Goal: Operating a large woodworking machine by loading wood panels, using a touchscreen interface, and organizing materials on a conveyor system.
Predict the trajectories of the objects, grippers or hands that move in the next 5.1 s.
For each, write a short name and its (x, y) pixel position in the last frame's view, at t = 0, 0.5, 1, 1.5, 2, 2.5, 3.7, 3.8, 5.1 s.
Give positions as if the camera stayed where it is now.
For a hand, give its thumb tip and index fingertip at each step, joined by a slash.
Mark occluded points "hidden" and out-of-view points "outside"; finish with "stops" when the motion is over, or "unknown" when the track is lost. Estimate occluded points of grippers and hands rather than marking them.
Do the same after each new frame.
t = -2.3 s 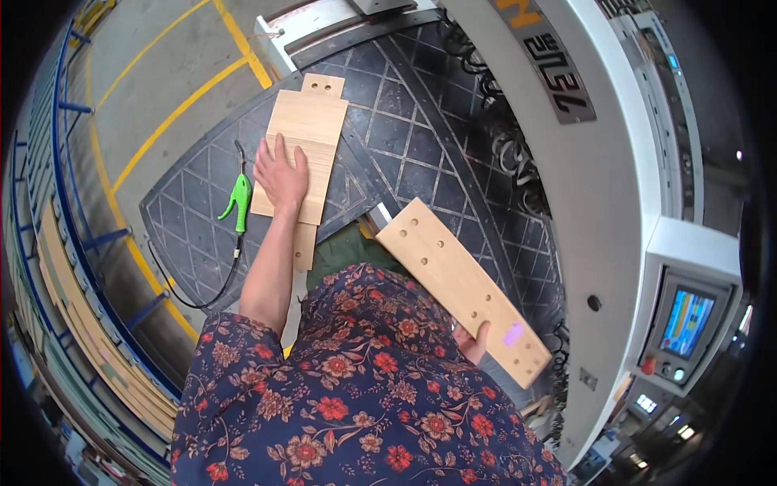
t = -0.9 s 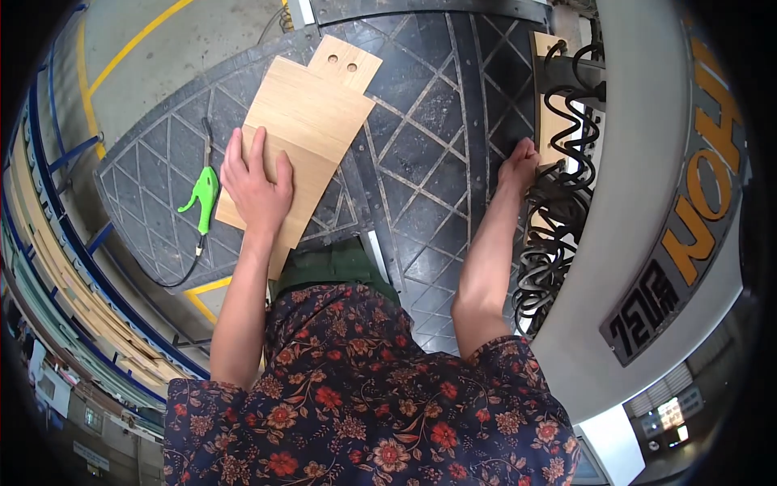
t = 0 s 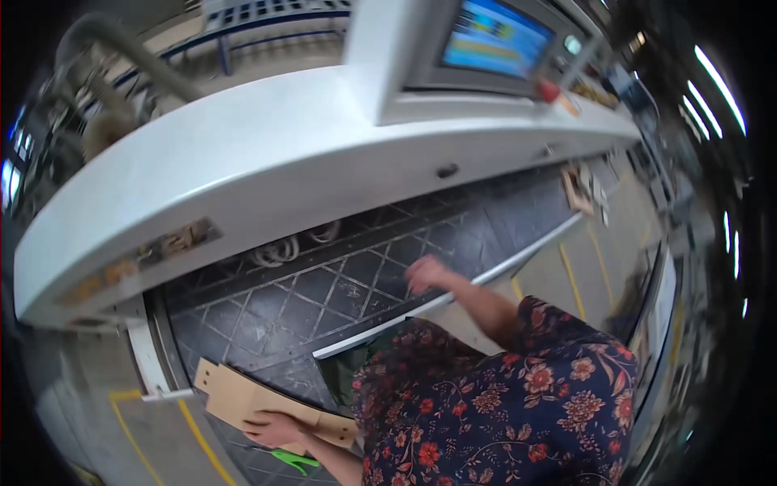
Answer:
stack of wooden boards: (270, 409) (271, 416) (259, 404) (244, 389) (264, 389) (304, 404) outside (500, 485) (610, 415)
left hand: (253, 416)/(240, 422) (254, 423)/(244, 429) (258, 410)/(242, 419) (253, 395)/(236, 408) (289, 379)/(270, 396) (326, 391)/(309, 399) (467, 468)/(449, 463) (493, 467)/(476, 465) (600, 411)/(595, 406)
right hand: (410, 275)/(408, 278) (535, 163)/(540, 158) (497, 191)/(495, 184) (305, 361)/(300, 354) (306, 357)/(305, 363) (337, 370)/(337, 380) (448, 480)/outside (473, 481)/outside (516, 474)/(515, 471)

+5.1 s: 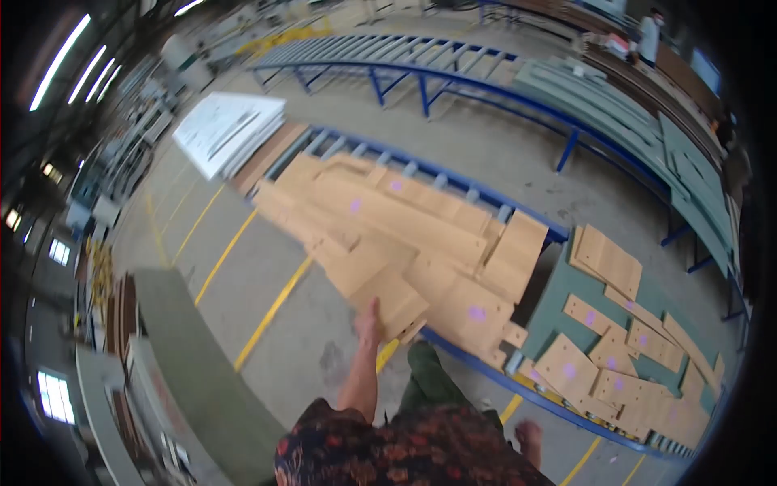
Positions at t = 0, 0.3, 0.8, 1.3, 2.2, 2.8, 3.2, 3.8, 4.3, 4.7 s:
stack of wooden boards: (374, 282) (345, 244) (336, 248) stops
left hand: (375, 299)/(370, 300) (345, 253)/(353, 263) (389, 313)/(383, 316) (373, 357)/(364, 357) outside outside outside outside outside (570, 445)/(566, 450)
right hand: (526, 419)/(521, 422) (458, 457)/(459, 458) (450, 415)/(448, 416) (383, 477)/(383, 473) outside outside outside outside outside outside

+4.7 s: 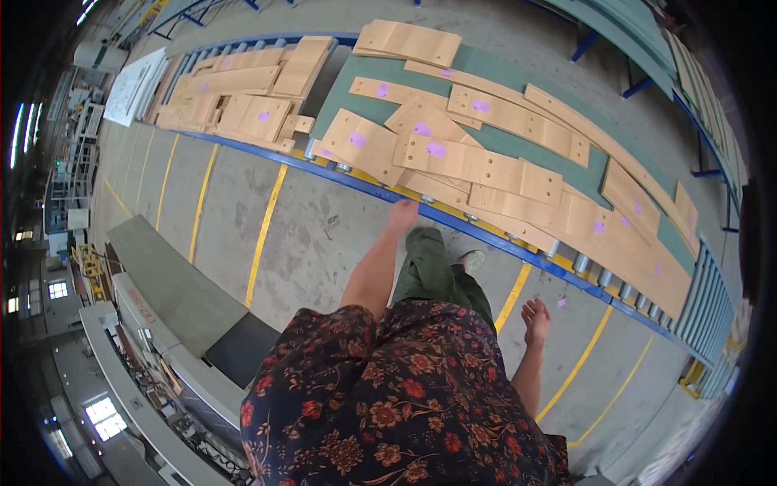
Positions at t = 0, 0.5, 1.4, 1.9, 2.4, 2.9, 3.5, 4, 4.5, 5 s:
long six-hole wooden plank with purple label: (478, 168) (480, 173) (536, 183) (536, 183) (536, 183) (536, 183) (544, 187) (544, 179) (545, 237) (502, 321)
short wooden panel with purple label: (361, 145) (361, 145) (368, 146) (388, 137) (414, 146) (419, 146) (414, 152) (410, 156) (436, 145) (495, 183)
short wooden panel with purple label: (422, 123) (422, 123) (422, 123) (422, 123) (422, 123) (454, 137) (452, 134) (458, 124) (494, 131) (543, 187)
left hand: (414, 204)/(415, 212) (415, 167)/(399, 163) (389, 171)/(391, 183) (405, 179)/(408, 181) (395, 152)/(391, 158) (390, 127)/(373, 120) (400, 128)/(399, 130) (384, 132)/(387, 127) (408, 113)/(413, 107) (476, 140)/(480, 148)
right hand: (538, 302)/(534, 299) (489, 326)/(487, 326) (499, 269)/(497, 275) (503, 251)/(501, 255) (494, 263)/(492, 266) (468, 255)/(465, 258) (473, 193)/(474, 201) (486, 184)/(480, 189) (492, 278)/(498, 272) (403, 294)/(419, 295)

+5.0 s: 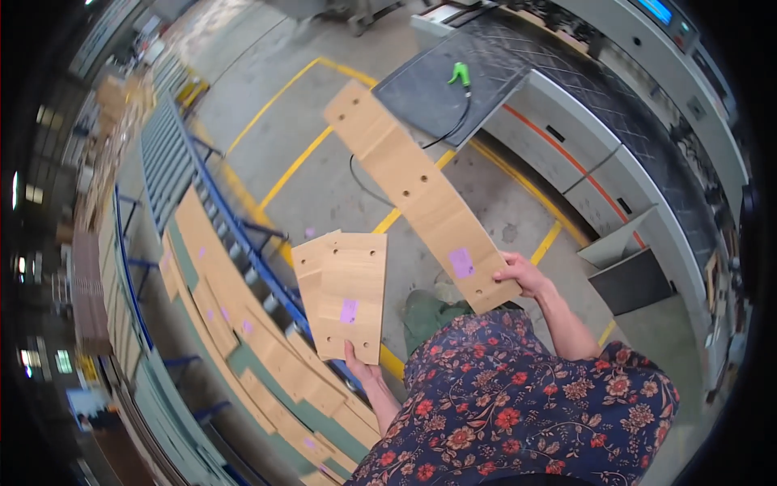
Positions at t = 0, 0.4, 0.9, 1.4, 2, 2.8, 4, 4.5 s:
long drilled wooden plank with purple label: hidden (544, 35) (544, 35) hidden hidden (540, 43) (520, 56) (502, 88)
long six-hole wooden plank with purple label: (420, 194) (516, 190) (562, 216) (584, 221) (573, 148) stops
short wooden panel with purple label: (352, 300) (391, 254) (434, 203) (418, 199) (424, 202) (433, 154) (429, 160) (417, 166)
short wooden panel with purple label: (312, 279) (364, 213) (419, 159) (401, 159) (399, 164) (403, 125) stops
left hand: (347, 344)/(346, 331) (357, 286)/(360, 275) (391, 225)/(393, 215) (380, 218)/(382, 214) (382, 219)/(381, 226) (391, 166)/(387, 175) (388, 171)/(382, 186) (379, 167)/(373, 190)
right hand: (493, 279)/(479, 261) (522, 299)/(519, 279) (558, 321)/(558, 304) (615, 308)/(612, 315) (585, 183)/(592, 171) (578, 111)/(591, 109) (545, 119)/(558, 100) (536, 184)/(555, 163)

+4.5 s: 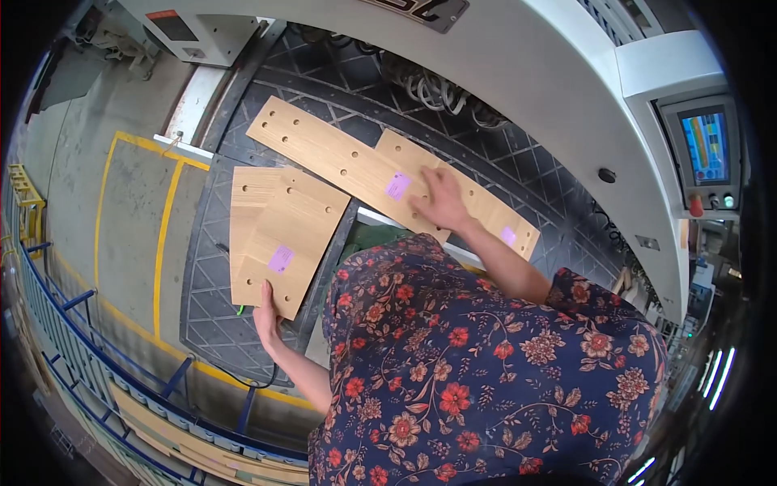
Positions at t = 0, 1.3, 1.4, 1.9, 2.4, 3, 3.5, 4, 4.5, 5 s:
long drilled wooden plank with purple label: (352, 168) (341, 162) (341, 162) (341, 162) (341, 162) (341, 162) (319, 165) (342, 101) (350, 72) (359, 77)
long six-hole wooden plank with purple label: (471, 197) (383, 59) (387, 38) (406, 14) (394, 54) (394, 54) (394, 54) (394, 54) hidden hidden
short wooden panel with purple label: (290, 243) (299, 244) (300, 245) (302, 249) (295, 248) (275, 252) (288, 237) (288, 235) (288, 239) (282, 241)
short wooden panel with purple label: (250, 216) (255, 216) (256, 212) (257, 211) (248, 217) (231, 221) (242, 213) (243, 208) (243, 210) (237, 216)
left hand: (265, 282)/(270, 289) (273, 289)/(274, 290) (274, 291)/(274, 291) (275, 291)/(277, 292) (269, 295)/(268, 297) (254, 293)/(261, 297) (262, 281)/(261, 283) stops
right hand: (415, 206)/(425, 170) (405, 82)/(402, 67) (409, 62)/(408, 45) (408, 35)/(420, 17) (427, 167)/(432, 148) (603, 216)/(600, 215) (410, 198)/(410, 170) (371, 135)/(367, 104) (380, 94)/(375, 80) (476, 201)/(481, 193)

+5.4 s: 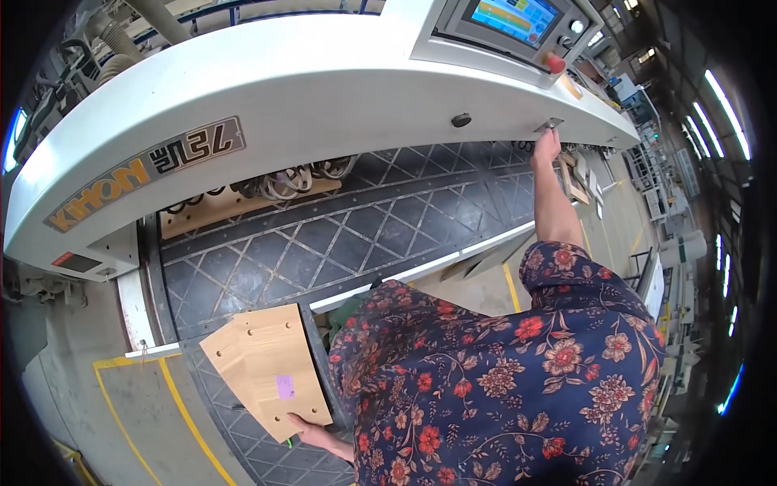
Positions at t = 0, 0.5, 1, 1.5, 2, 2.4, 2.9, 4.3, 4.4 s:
short wooden panel with purple label: (280, 371) (284, 370) (287, 366) (291, 359) (300, 354) stops
short wooden panel with purple label: (231, 367) (237, 373) (239, 367) (245, 361) (244, 350) stops
left hand: (287, 414)/(301, 413) (289, 415)/(298, 412) (295, 408)/(297, 409) (303, 401)/(294, 401) (300, 393)/(290, 393) (294, 396)/(288, 395) (293, 396)/(288, 396) unknown
right hand: (550, 131)/(547, 129) (549, 134)/(541, 136) (311, 276)/(305, 269) (300, 304)/(292, 294) (313, 297)/(310, 292) (308, 292)/(309, 291) stops

